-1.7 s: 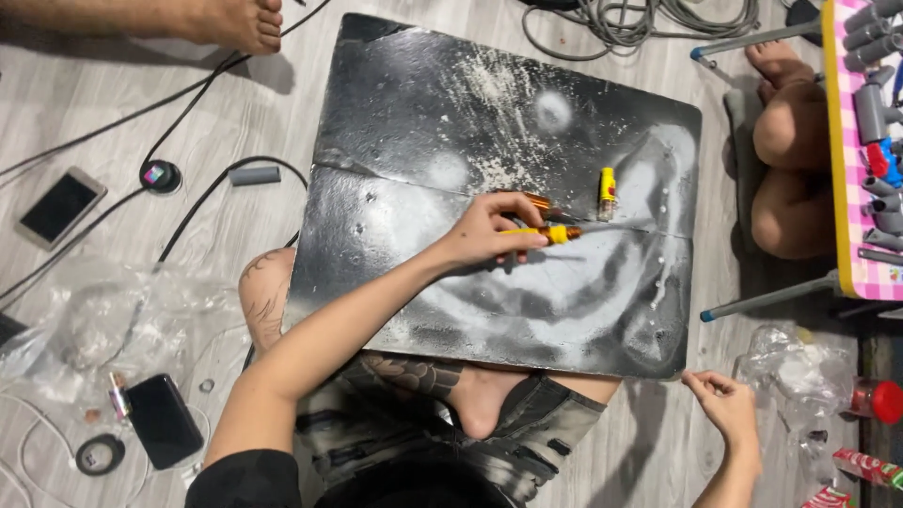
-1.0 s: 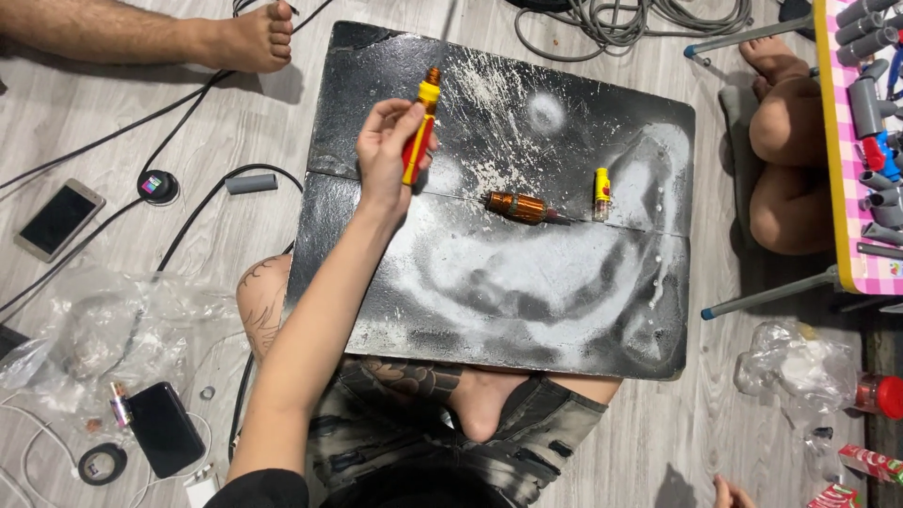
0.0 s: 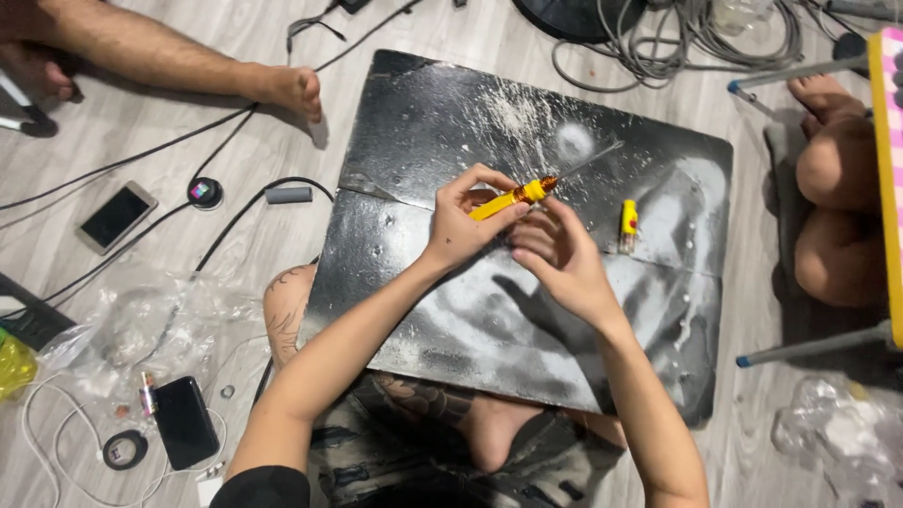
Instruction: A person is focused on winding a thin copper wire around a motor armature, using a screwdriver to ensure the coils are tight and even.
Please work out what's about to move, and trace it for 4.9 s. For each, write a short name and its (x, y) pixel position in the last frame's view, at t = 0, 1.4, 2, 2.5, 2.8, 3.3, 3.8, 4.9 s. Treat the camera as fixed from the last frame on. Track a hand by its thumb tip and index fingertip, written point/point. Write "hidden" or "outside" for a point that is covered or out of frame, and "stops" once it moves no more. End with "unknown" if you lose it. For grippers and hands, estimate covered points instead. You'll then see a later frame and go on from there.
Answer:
yellow and red screwdriver: (531, 192) (492, 172) (516, 301) (494, 171) (517, 264) (522, 234) (506, 190) (515, 216)
thin copper wire: hidden (532, 236) (560, 217) (547, 224) (544, 216) (574, 206) stops
left hand: (527, 205)/(512, 181) (488, 191)/(481, 182) (505, 301)/(535, 257) (486, 187)/(480, 177) (504, 262)/(529, 209) (508, 240)/(510, 224) (495, 202)/(494, 193) (505, 223)/(504, 215)
right hand: (520, 254)/(538, 204) (537, 240)/(540, 242) (566, 212)/(568, 210) (554, 227)/(555, 229) (548, 220)/(551, 221) (577, 206)/(577, 207) (580, 217)/(581, 221) (579, 209)/(580, 210)

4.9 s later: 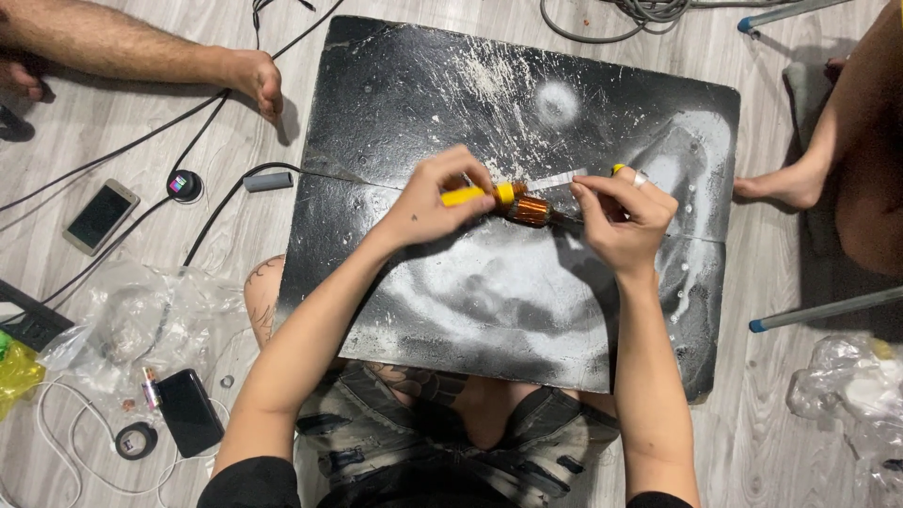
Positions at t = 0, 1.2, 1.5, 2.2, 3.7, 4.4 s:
yellow and red screwdriver: (502, 193) (491, 175) (501, 185) (510, 245) (475, 137) (509, 272)
thin copper wire: (567, 182) (560, 188) (524, 213) (554, 187) (546, 200) (568, 183)
left hand: (492, 202)/(491, 192) (482, 188)/(479, 178) (481, 188)/(482, 183) (497, 246)/(501, 234) (460, 150)/(456, 149) (498, 265)/(519, 238)
right hand: (570, 182)/(571, 183) (569, 193)/(576, 199) (533, 217)/(539, 220) (558, 183)/(560, 184) (552, 198)/(559, 204) (576, 174)/(579, 179)

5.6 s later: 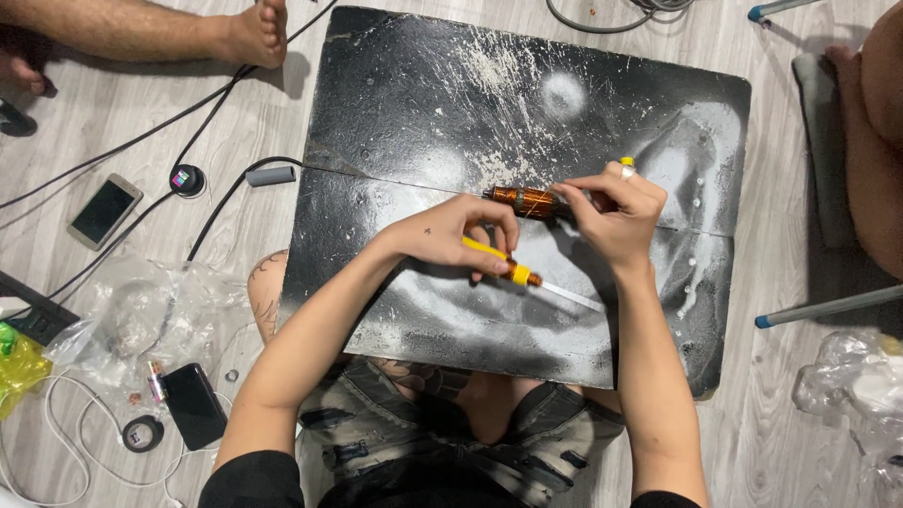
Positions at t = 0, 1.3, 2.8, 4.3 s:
yellow and red screwdriver: (518, 274) (506, 163) (523, 222) (503, 166)
thin copper wire: (543, 196) (530, 184) (530, 188) (520, 196)
left hand: (509, 274)/(519, 253) (482, 162)/(487, 163) (506, 218)/(513, 186) (494, 175)/(494, 168)
right hand: (555, 179)/(565, 183) (549, 190)/(545, 194) (547, 184)/(546, 192) (532, 201)/(540, 206)

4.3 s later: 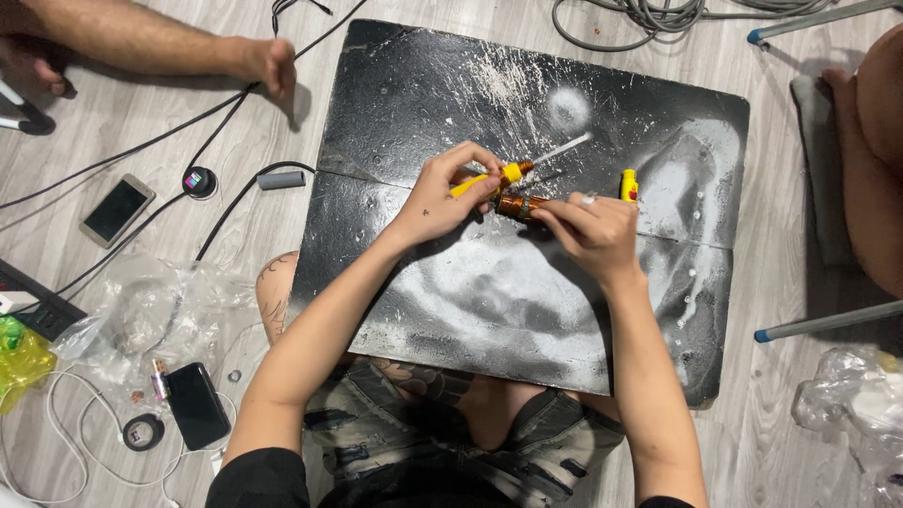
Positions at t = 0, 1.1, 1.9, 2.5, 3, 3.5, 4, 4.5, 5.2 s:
yellow and red screwdriver: (509, 174) (521, 260) (517, 248) (518, 262) (523, 247) (524, 245) (524, 245) (524, 250) (526, 254)
thin copper wire: (525, 203) (527, 223) (545, 223) (542, 223) (526, 224) (524, 223) (534, 217) (538, 226) (536, 227)
left hand: (500, 182)/(501, 176) (512, 255)/(516, 248) (514, 231)/(516, 230) (521, 233)/(530, 232) (520, 217)/(525, 222) (520, 215)/(524, 219) (519, 214)/(524, 216) (519, 217)/(526, 220) (519, 223)/(527, 226)
right hand: (537, 208)/(544, 213) (540, 216)/(537, 216) (560, 220)/(567, 214) (553, 212)/(551, 208) (533, 229)/(533, 227) (531, 231)/(530, 230) (545, 225)/(541, 200) (565, 232)/(557, 231) (548, 232)/(547, 230)

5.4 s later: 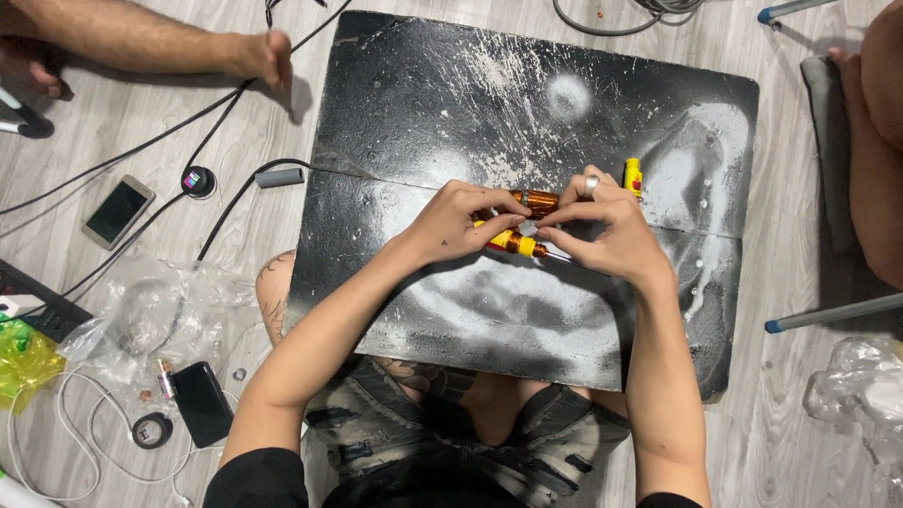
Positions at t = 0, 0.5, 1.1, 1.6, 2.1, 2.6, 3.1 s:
right hand: (541, 228)/(542, 225) (542, 222)/(545, 220) (532, 222)/(534, 221) (556, 204)/(535, 197) (531, 225)/(550, 207) (542, 219)/(546, 212) (528, 220)/(537, 210)

